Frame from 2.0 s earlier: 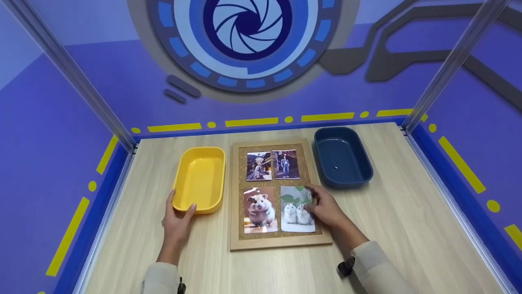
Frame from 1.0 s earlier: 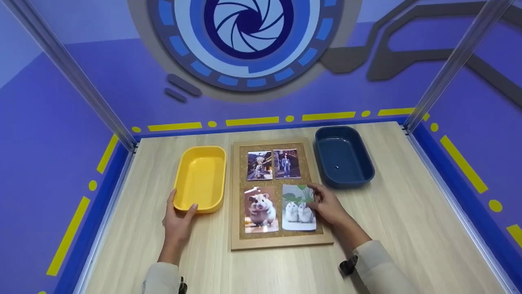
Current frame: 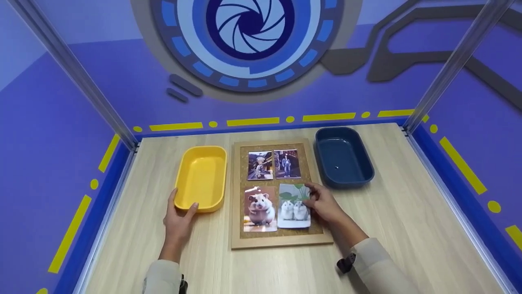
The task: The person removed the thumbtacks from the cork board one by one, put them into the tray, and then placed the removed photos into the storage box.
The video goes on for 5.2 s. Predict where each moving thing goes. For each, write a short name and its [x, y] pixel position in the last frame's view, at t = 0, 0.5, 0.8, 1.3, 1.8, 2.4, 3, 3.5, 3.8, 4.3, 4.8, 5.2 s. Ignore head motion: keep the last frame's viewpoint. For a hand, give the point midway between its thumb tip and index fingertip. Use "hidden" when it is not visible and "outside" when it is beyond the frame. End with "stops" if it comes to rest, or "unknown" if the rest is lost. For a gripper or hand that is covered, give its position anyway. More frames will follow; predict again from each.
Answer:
photo of white hamsters with green leaves: [294, 206] [294, 201] [294, 197] [285, 192] [273, 190] [259, 192] [244, 189] [231, 192] [225, 189] [218, 184] [211, 183] [210, 183]
right hand: [307, 195] [306, 188] [307, 185] [298, 180] [286, 178] [273, 178] [257, 176] [244, 178] [239, 176] [235, 173] [229, 178] [227, 177]

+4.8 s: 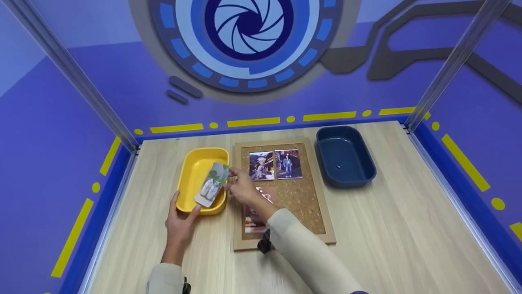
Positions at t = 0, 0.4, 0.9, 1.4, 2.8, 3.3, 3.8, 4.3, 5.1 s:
right hand: [230, 180] [228, 178] [227, 178] [229, 178] [302, 187] [304, 193] [296, 198] [293, 199] [290, 199]

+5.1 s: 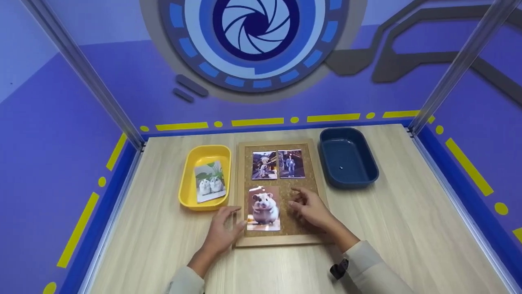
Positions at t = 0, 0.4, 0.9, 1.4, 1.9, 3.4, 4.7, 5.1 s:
left hand: [246, 216] [255, 211] [258, 203] stops
right hand: [292, 198] [289, 198] [281, 200] [273, 202] [269, 196] stops

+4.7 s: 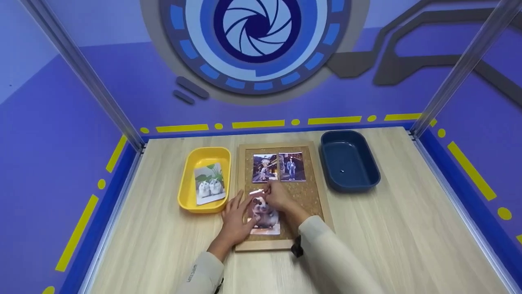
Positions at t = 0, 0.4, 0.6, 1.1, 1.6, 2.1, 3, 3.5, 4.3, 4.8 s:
small metal thumbtack: [264, 192] [264, 192] [265, 192] [264, 191] [264, 192] [267, 192] [267, 193] [280, 186] [329, 165] [349, 165]
right hand: [269, 198] [268, 197] [268, 198] [268, 199] [268, 198] [269, 197] [271, 196] [284, 191] [334, 168] [353, 168]

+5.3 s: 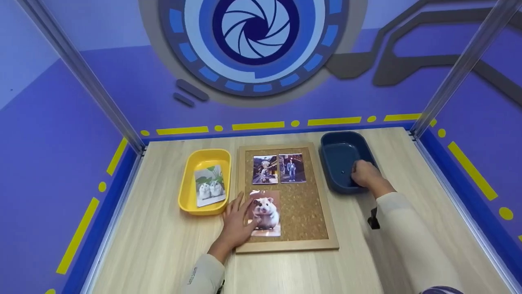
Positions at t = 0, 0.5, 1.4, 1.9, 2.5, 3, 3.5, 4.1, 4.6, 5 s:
left hand: [259, 211] [259, 210] [259, 210] [259, 210] [259, 210] [259, 210] [259, 210] [259, 210] [256, 216] [230, 217]
right hand: [357, 177] [358, 178] [344, 166] [323, 182] [287, 209] [279, 211] stops

